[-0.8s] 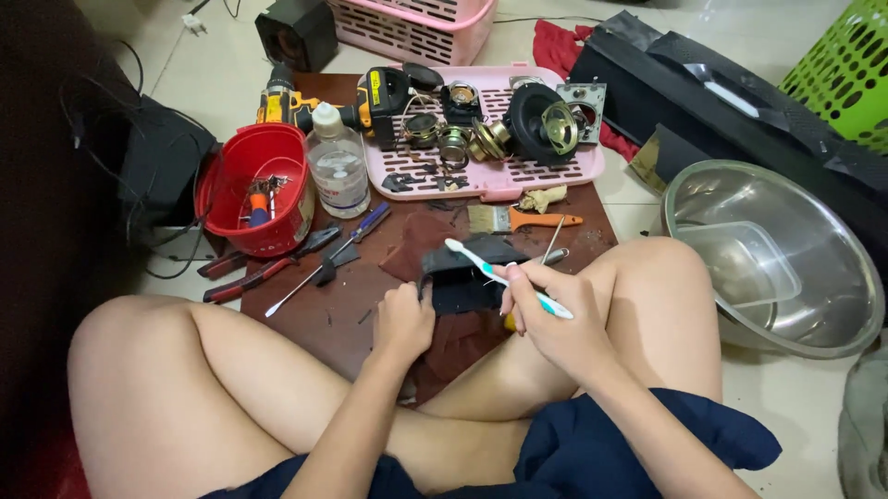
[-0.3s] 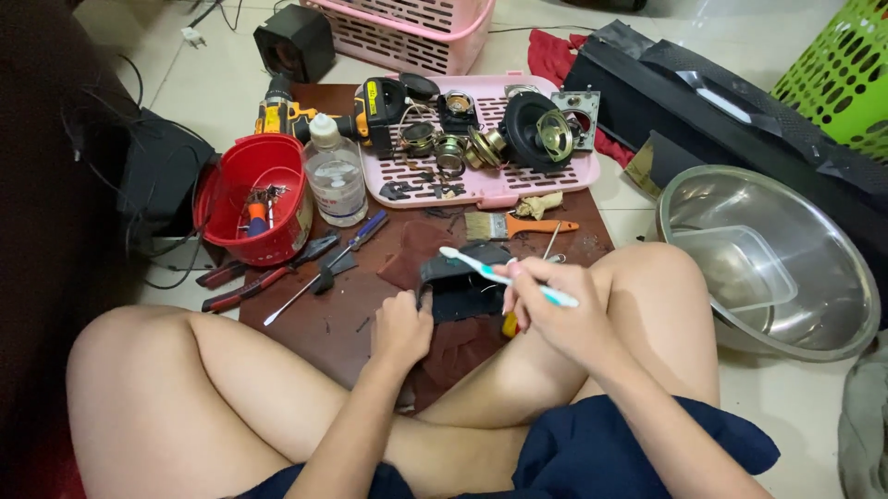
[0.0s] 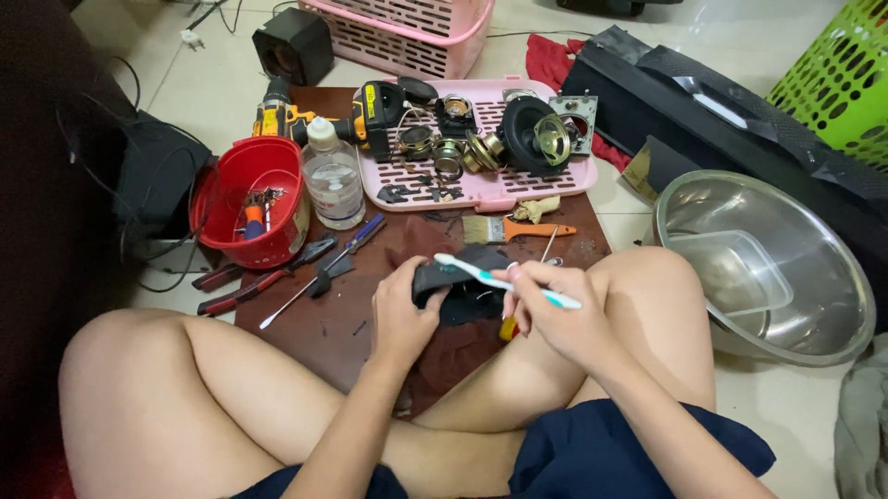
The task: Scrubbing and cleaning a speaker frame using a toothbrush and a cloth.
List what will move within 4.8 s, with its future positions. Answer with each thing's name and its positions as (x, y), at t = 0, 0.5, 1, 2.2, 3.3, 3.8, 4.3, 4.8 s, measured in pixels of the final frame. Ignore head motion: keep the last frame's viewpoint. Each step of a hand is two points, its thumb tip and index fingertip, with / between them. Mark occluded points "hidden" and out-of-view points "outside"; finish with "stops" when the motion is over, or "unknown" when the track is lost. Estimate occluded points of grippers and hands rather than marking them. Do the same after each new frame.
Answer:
white and teal toothbrush: (506, 283) (507, 262) (487, 288) (467, 309) (513, 258) (543, 286) (537, 275) (591, 274)
black plastic speaker frame: (463, 283) (447, 266) (454, 267) (458, 267) (456, 269) (455, 269) (445, 263) (496, 256)
left hand: (446, 290)/(425, 261) (401, 285)/(394, 249) (404, 286)/(402, 253) (407, 292)/(392, 246) (412, 293)/(394, 241) (412, 293)/(391, 244) (392, 250)/(400, 189) (501, 253)/(456, 205)
right hand: (513, 269)/(494, 288) (508, 250)/(492, 282) (493, 280)/(480, 315) (474, 309)/(466, 346) (522, 250)/(498, 258) (555, 283)/(527, 281) (552, 266)/(525, 257) (604, 267)/(580, 257)

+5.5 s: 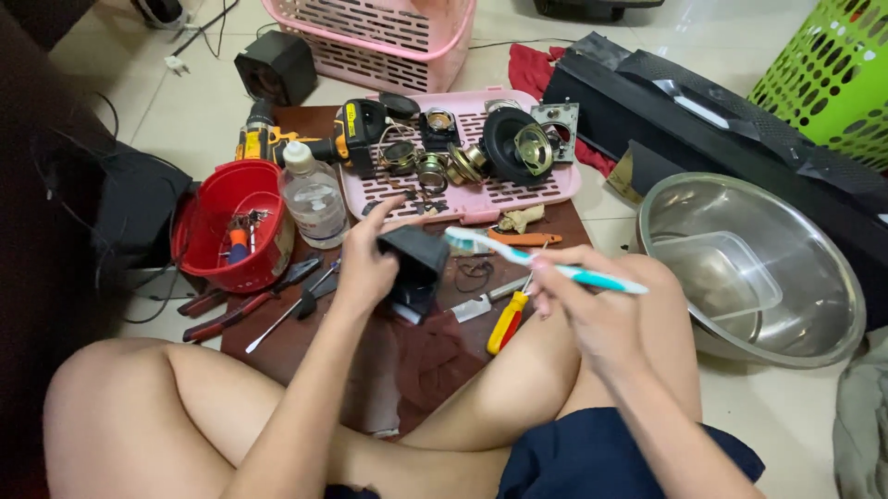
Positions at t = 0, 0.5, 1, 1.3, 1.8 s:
white and teal toothbrush: (545, 265) (482, 263) (464, 278) (450, 286) (437, 273)
left hand: (393, 254)/(408, 196) (379, 267)/(366, 272) stops
right hand: (537, 264)/(533, 255) (465, 259)/(471, 259) (448, 271)/(438, 272) (430, 283)/(428, 279) (421, 270)/(417, 268)

